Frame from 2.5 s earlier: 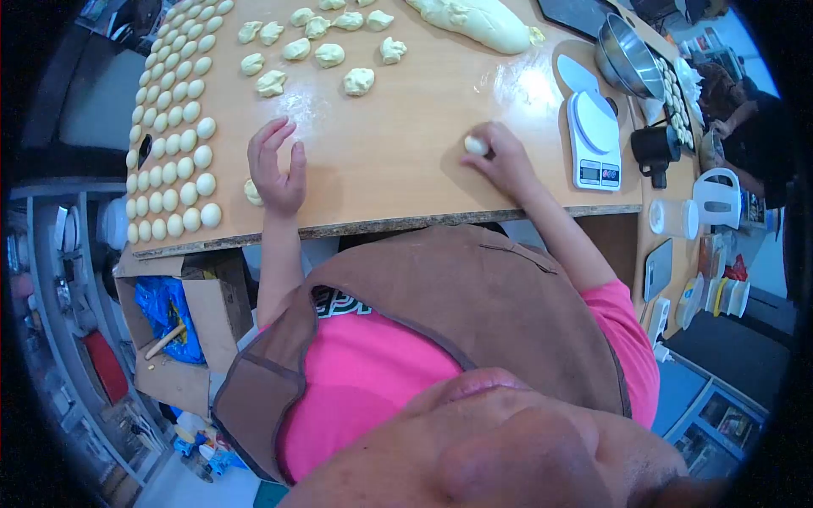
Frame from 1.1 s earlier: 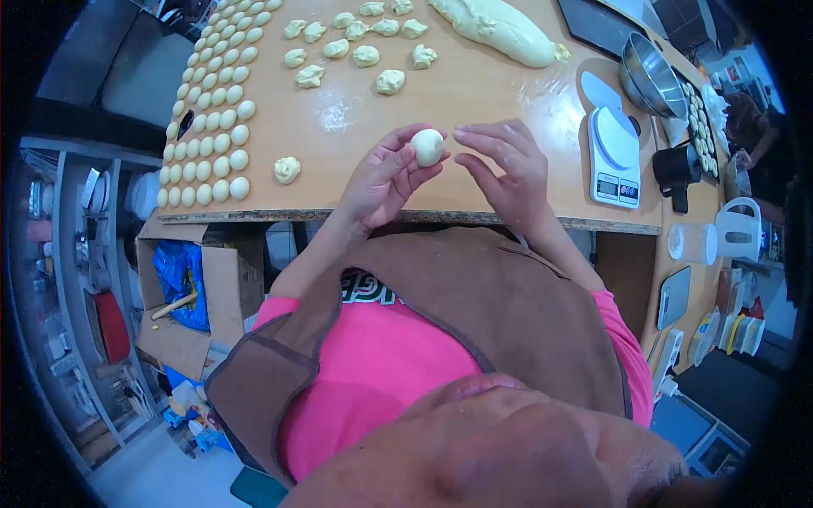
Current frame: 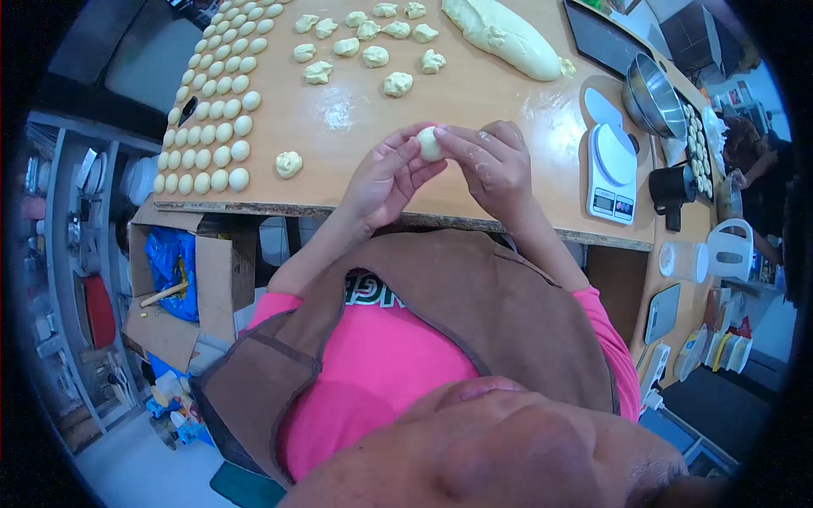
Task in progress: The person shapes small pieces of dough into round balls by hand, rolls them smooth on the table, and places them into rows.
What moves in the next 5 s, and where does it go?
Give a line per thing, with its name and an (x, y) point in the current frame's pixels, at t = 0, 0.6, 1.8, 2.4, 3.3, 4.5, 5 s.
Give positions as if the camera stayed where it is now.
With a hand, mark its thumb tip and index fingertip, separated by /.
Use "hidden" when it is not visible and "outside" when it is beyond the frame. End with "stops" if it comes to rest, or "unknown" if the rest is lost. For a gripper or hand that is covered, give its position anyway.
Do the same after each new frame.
smooth dough ball: (431, 144) (364, 119) hidden (263, 70) stops
small dough piece: (304, 52) (304, 52) (305, 39) (465, 143) (442, 113) (428, 133) (462, 168)
left hand: (414, 138)/(433, 122) (354, 116)/(354, 93) (308, 33)/(307, 24) (449, 138)/(456, 79) (321, 101)/(303, 77) (338, 103)/(331, 79) (337, 101)/(331, 79)
right hand: (454, 148)/(444, 140) (460, 115)/(461, 102) (466, 107)/(471, 91) (508, 69)/(506, 41) (433, 141)/(433, 111) (423, 149)/(424, 123) (444, 176)/(446, 159)

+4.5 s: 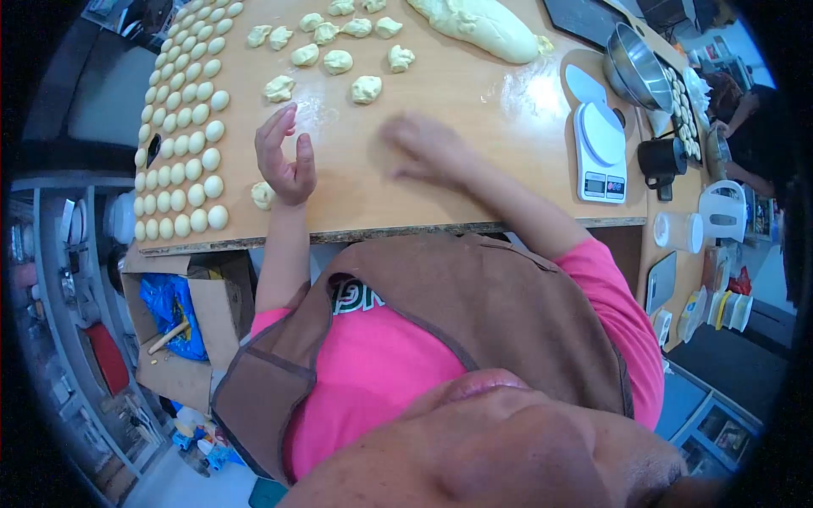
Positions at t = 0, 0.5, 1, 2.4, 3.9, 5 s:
small dough piece: (406, 146) (447, 177) (460, 147) (454, 183) (467, 160) (465, 165)
left hand: (304, 131)/(291, 107) (303, 127)/(292, 106) (310, 129)/(300, 107) (310, 128)/(305, 110) (321, 129)/(320, 111) (329, 132)/(330, 114)
right hand: (403, 159)/(400, 130) (428, 184)/(429, 165) (438, 148)/(449, 142) (454, 164)/(444, 150) (448, 161)/(458, 145) (449, 174)/(454, 144)

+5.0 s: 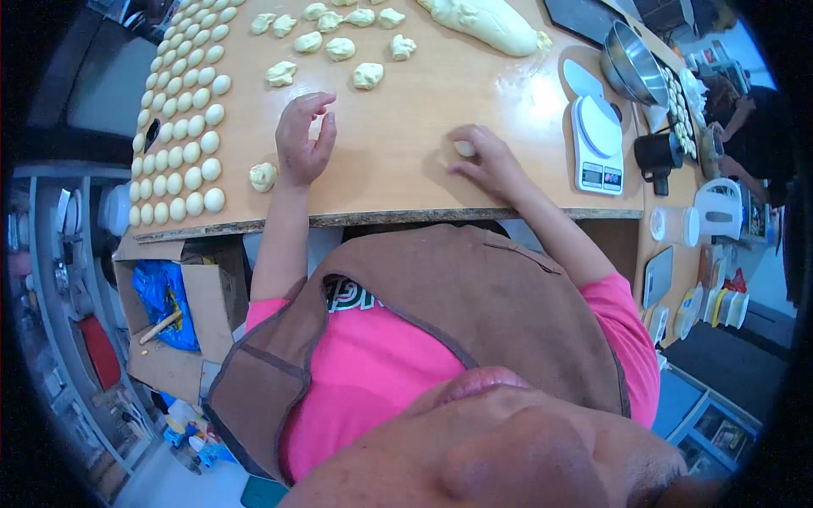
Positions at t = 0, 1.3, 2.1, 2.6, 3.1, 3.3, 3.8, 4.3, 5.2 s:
small dough piece: (465, 147) (439, 163) (437, 156) (441, 168) (437, 161) (437, 166) (437, 144) (430, 131) (447, 152)
left hand: (331, 111)/(333, 93) (408, 140)/(448, 137) (412, 145)/(441, 140) (431, 172)/(438, 123) (429, 160)/(434, 123) (435, 174)/(437, 124) (423, 147)/(429, 115) (420, 136)/(428, 105) (428, 154)/(446, 120)
right hand: (448, 158)/(454, 129) (436, 188)/(457, 155) (457, 162)/(450, 155) (462, 169)/(461, 164) (461, 167)/(461, 157) (459, 169)/(458, 162) (461, 153)/(459, 146) (456, 142)/(452, 135) (469, 132)/(481, 111)

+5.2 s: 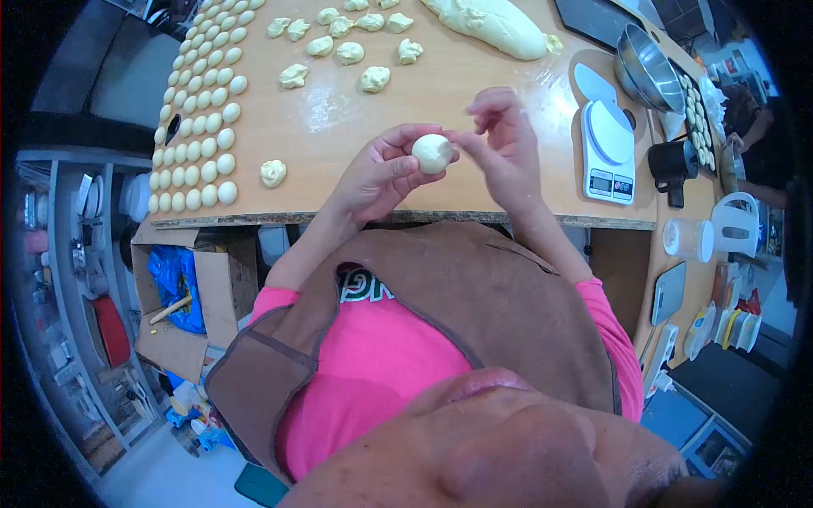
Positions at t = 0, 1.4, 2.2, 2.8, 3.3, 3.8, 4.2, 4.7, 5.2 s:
small dough piece: (432, 152) hidden (246, 64) stops
small dough piece: (277, 27) (281, 25) (454, 133) (414, 143) (446, 166) (469, 157) (469, 152) (466, 118) (440, 108)
left hand: (412, 154)/(434, 121) (276, 20)/(278, 14) (396, 113)/(397, 17) (288, 126)/(267, 103) (278, 126)/(263, 107) (284, 124)/(272, 105) (286, 122)/(273, 105) (293, 122)/(283, 103) (295, 121)/(285, 103)
right hand: (454, 133)/(467, 111) (480, 128)/(494, 118) (479, 79)/(477, 60) (393, 163)/(381, 127) (421, 188)/(424, 169) (447, 174)/(452, 161) (453, 162)/(455, 151) (453, 122)/(457, 102) (426, 116)/(430, 86)

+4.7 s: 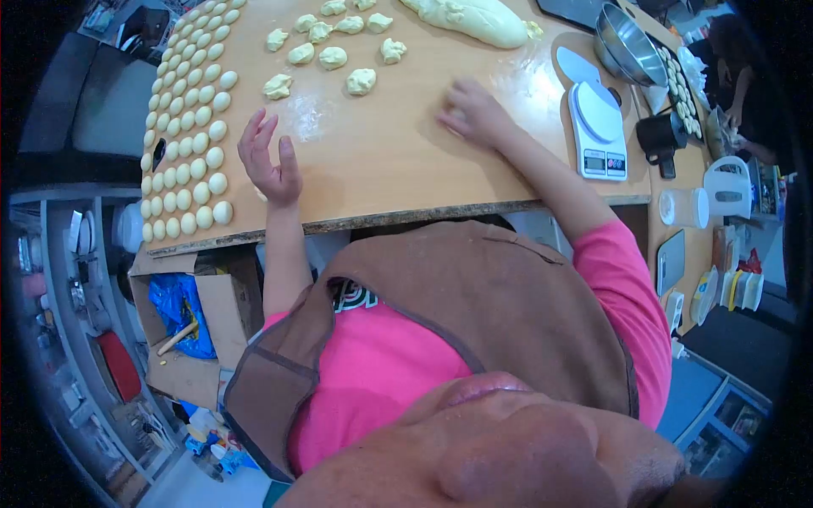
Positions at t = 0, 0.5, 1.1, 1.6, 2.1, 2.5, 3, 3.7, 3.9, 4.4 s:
small dough piece: (460, 112) (433, 104) (459, 158) (476, 136) (461, 116) (449, 113) (425, 139) (432, 129) (463, 140) (446, 128)
left hand: (286, 132)/(274, 114) (287, 131)/(275, 114) (281, 130)/(273, 112) (288, 125)/(282, 108) (292, 129)/(287, 110) (293, 127)/(288, 110) (291, 130)/(287, 111) (299, 127)/(295, 110) (289, 130)/(286, 112) (300, 128)/(296, 111)
right hand: (444, 117)/(446, 97) (417, 114)/(419, 84) (454, 177)/(450, 166) (455, 151)/(450, 131) (437, 127)/(440, 117) (432, 120)/(436, 113) (411, 147)/(419, 135) (415, 138)/(427, 124) (443, 147)/(454, 131) (431, 139)/(439, 115)

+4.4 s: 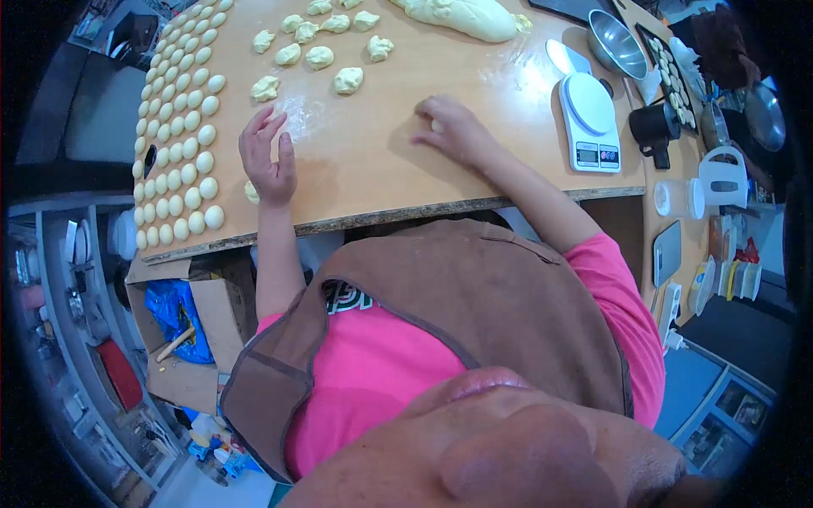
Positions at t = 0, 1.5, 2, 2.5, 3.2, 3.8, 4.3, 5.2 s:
small dough piece: (434, 124) (440, 128) (460, 146) (428, 140) (422, 135) (422, 135) (448, 117) (414, 132)
left hand: (287, 130)/(282, 113) (290, 130)/(288, 112) (403, 148)/(413, 122) (411, 139)/(425, 114) (422, 153)/(421, 99) (340, 125)/(319, 103) (329, 131)/(313, 112) (323, 125)/(311, 108)
right hand: (420, 136)/(427, 112) (422, 144)/(426, 113) (455, 160)/(467, 121) (456, 147)/(459, 128) (486, 55)/(528, 36) (478, 107)/(495, 68) (436, 121)/(430, 101) (403, 144)/(405, 130)

